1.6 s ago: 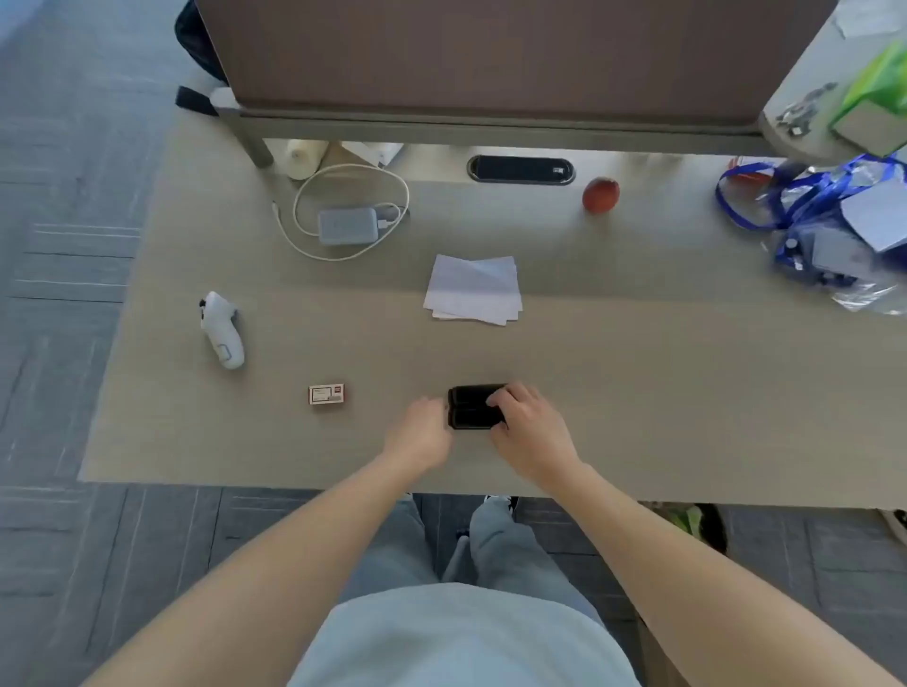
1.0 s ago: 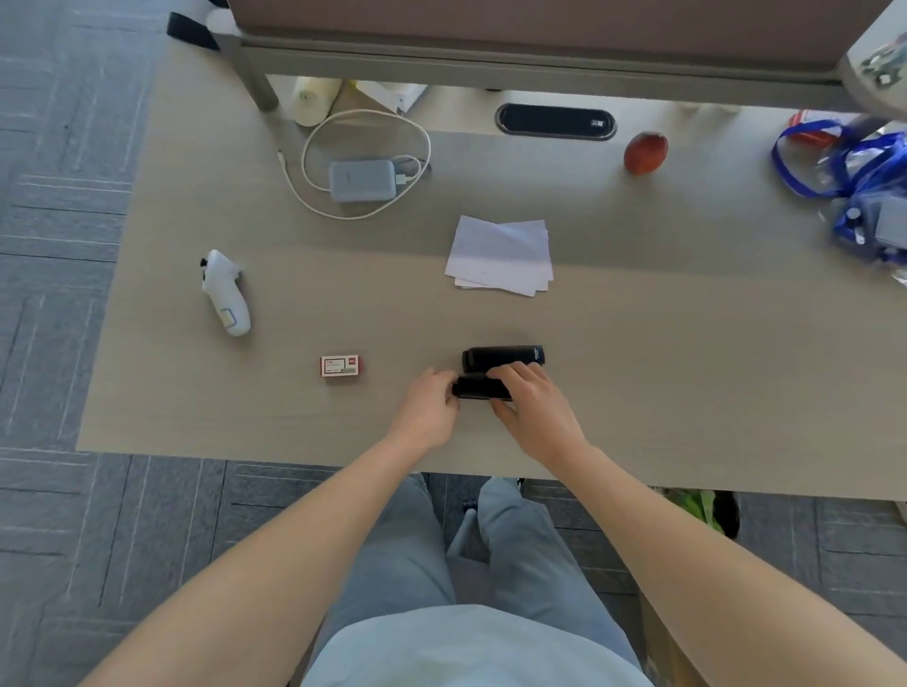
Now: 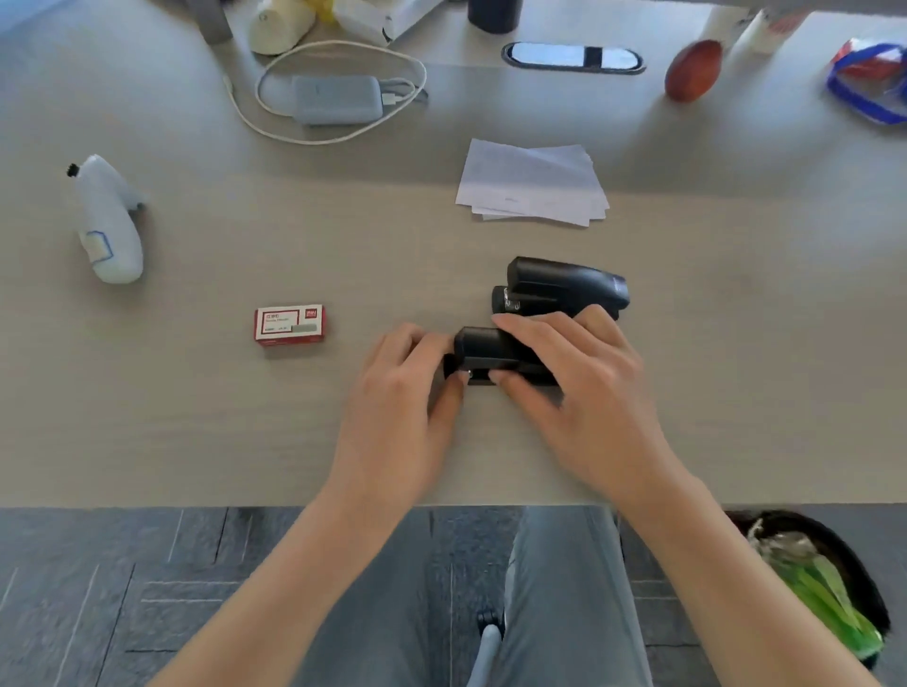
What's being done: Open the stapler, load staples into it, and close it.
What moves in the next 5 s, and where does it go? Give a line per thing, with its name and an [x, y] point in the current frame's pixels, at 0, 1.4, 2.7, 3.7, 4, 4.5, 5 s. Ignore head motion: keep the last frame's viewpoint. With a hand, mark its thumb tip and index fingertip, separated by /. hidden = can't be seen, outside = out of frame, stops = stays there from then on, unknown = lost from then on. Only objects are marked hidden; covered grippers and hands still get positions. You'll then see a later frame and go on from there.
black stapler: [510, 357] [535, 379] [561, 368] stops
red and white staple box: [291, 324] [291, 324] [301, 323] [332, 340] [334, 340] [332, 340] [344, 334]
small strip of staples: hidden hidden hidden hidden hidden [337, 337] [365, 305]
left hand: [454, 374]/[454, 363] [438, 381]/[435, 359] [270, 309]/[256, 288] [327, 355]/[325, 315] [325, 354]/[328, 320] [323, 354]/[325, 320] [318, 354]/[326, 311]
right hand: [506, 364]/[509, 318] [651, 355]/[607, 357] [316, 343]/[318, 310] [353, 331]/[353, 337] [354, 327]/[354, 327] [339, 330]/[341, 328] [367, 314]/[366, 298]

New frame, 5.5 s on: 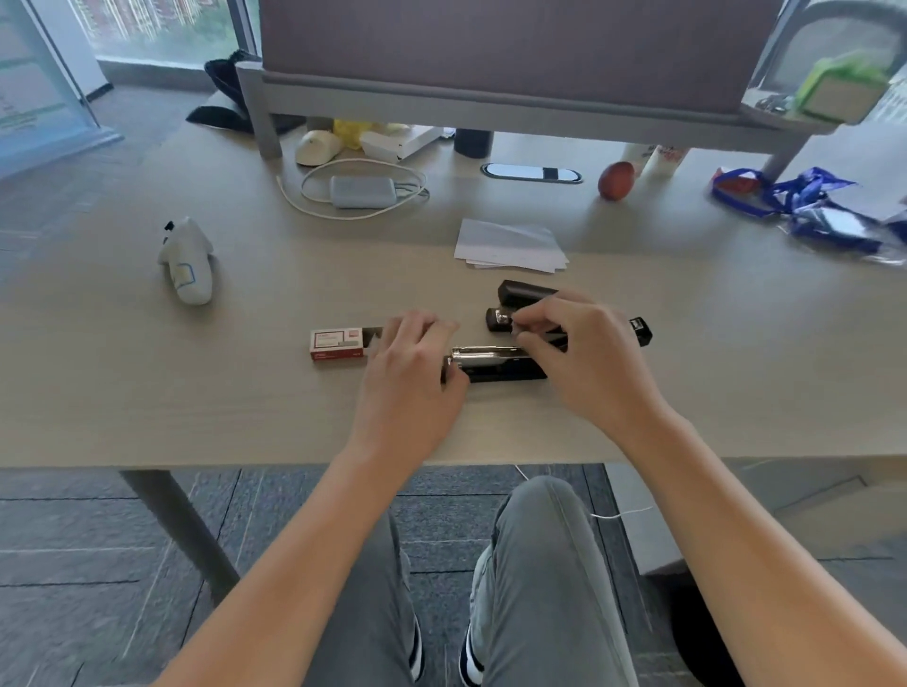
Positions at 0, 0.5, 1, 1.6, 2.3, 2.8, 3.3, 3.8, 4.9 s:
black stapler: [510, 364] [519, 358] [516, 359] [501, 360] [495, 359] [484, 361] [530, 358] [510, 346] [584, 333]
small strip of staples: [512, 320] [543, 345] [541, 347] [516, 348] [500, 349] [466, 348] hidden hidden hidden
left hand: [445, 367]/[449, 326] [460, 366]/[462, 333] [462, 366]/[464, 330] [456, 368]/[451, 334] [457, 381]/[448, 351] [456, 383]/[447, 355] [450, 389]/[460, 327] [453, 393]/[434, 302] [496, 266]/[502, 245]
right hand: [524, 338]/[515, 320] [553, 349]/[542, 341] [551, 346]/[533, 339] [544, 344]/[518, 342] [538, 359]/[508, 339] [505, 355]/[471, 340] [601, 360]/[603, 365] [521, 337]/[524, 304] [580, 346]/[593, 330]

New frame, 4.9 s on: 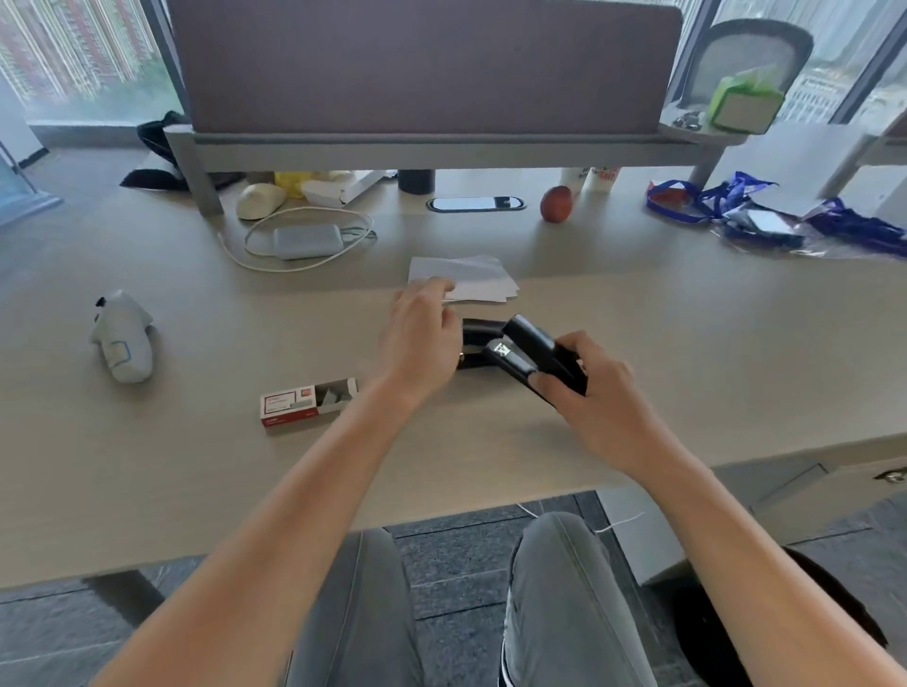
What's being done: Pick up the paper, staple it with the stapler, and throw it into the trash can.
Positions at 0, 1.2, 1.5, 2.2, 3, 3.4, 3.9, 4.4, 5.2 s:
black stapler: [539, 361] [555, 301] [557, 296] [600, 361] [605, 391] [609, 392] [602, 401] [592, 395] [579, 399]
white sheet of paper: [465, 278] [483, 273] [484, 246] [541, 282] [535, 317] [533, 319] [557, 323] stops
left hand: [443, 308]/[448, 285] [466, 282]/[458, 291] [451, 245]/[457, 254] [500, 254]/[517, 264] [503, 278]/[518, 285] [499, 279]/[522, 285] [528, 280]/[545, 287] [520, 280]/[507, 280] [511, 356]/[522, 364]
right hand: [534, 377]/[545, 360] [552, 307]/[558, 303] [554, 316]/[553, 313] [602, 306]/[571, 343] [600, 336]/[564, 375] [603, 334]/[568, 374] [586, 348]/[557, 389] [584, 345]/[557, 383] [568, 345]/[552, 387]

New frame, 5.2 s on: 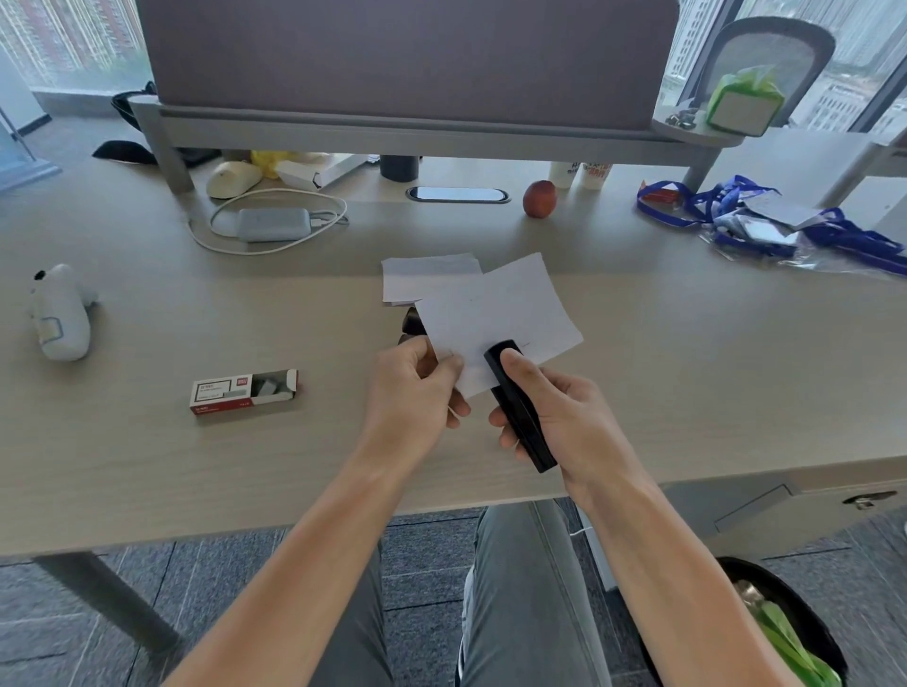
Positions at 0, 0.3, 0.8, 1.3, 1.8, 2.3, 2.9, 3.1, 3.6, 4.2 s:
white sheet of paper: [499, 320] [493, 314] [459, 294] [515, 305] [585, 346] [667, 382] outside outside outside [801, 635]
left hand: [453, 356]/[463, 365] [447, 347]/[459, 355] [416, 325]/[434, 324] [448, 327]/[434, 282] [512, 330]/[522, 345] [577, 328]/[607, 354] [898, 531]/outside outside [903, 622]/[901, 619] [792, 650]/[750, 620]
right hand: [507, 349]/[494, 391] [514, 341]/[491, 398] [504, 418]/[503, 398] [576, 341]/[598, 289] [647, 326]/[638, 339] [769, 371]/[730, 384] outside outside outside [804, 673]/[807, 682]

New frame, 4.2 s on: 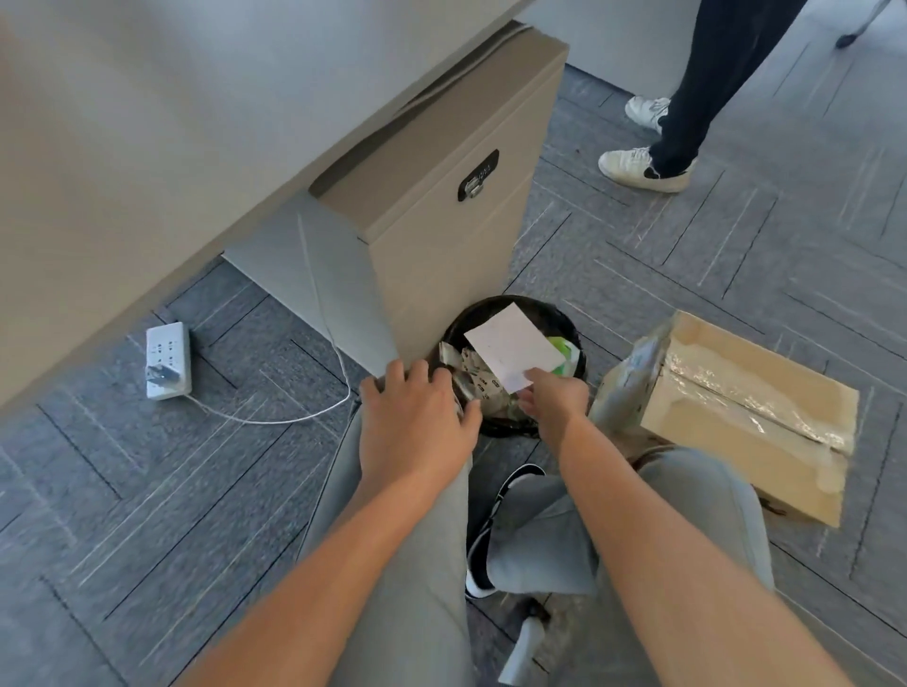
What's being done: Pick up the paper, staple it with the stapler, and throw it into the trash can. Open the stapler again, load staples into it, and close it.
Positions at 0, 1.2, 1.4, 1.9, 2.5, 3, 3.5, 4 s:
right hand: [527, 376]/[531, 382] outside outside outside outside outside outside unknown

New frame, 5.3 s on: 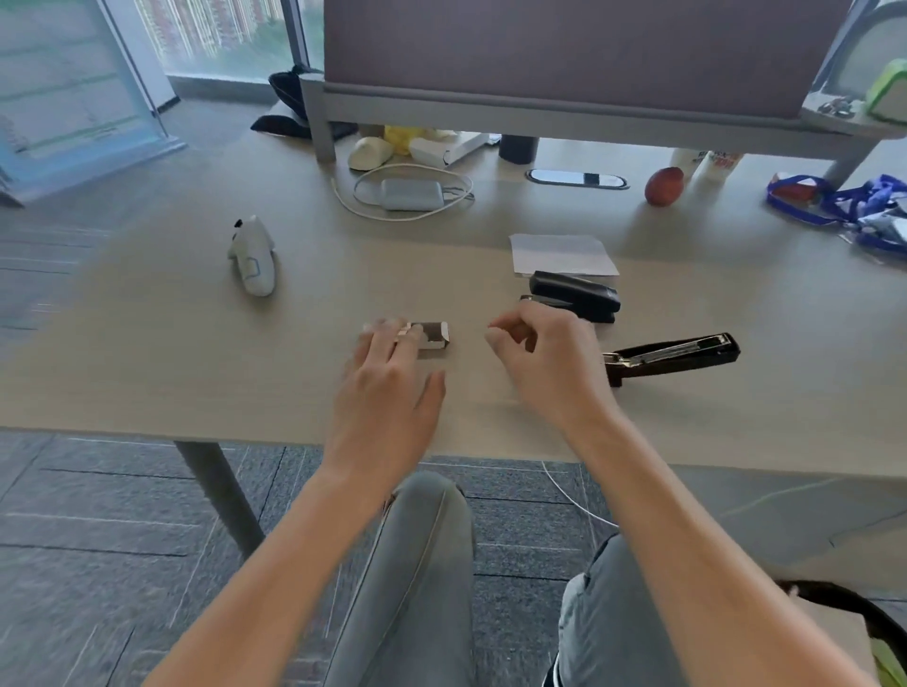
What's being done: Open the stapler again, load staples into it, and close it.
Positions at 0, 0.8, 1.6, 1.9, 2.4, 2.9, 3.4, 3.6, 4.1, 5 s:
black stapler: [624, 364] [624, 364] [624, 364] [610, 366] [627, 364] [620, 364] [617, 364] [614, 361] [603, 361] [590, 360]
red and white staple box: [421, 336] [415, 338] [394, 335] stops
small strip of staples: hidden [417, 330] [532, 306] [605, 316] [621, 346] [615, 356] [611, 357] [607, 355] [598, 354] [544, 347]
left hand: [431, 372]/[413, 333] [413, 364]/[394, 311] [500, 384]/[487, 317] [564, 398]/[537, 328] [570, 397]/[538, 324] [570, 396]/[528, 326] [570, 395]/[526, 323] [569, 396]/[521, 325] [567, 397]/[517, 331] [559, 400]/[515, 348]
right hand: [491, 328]/[488, 331] [421, 329]/[418, 326] [538, 309]/[540, 302] [620, 317]/[605, 311] [629, 356]/[617, 342] [626, 358]/[611, 349] [629, 354]/[606, 349] [626, 357]/[606, 351] [629, 358]/[607, 350] [600, 364]/[553, 343]

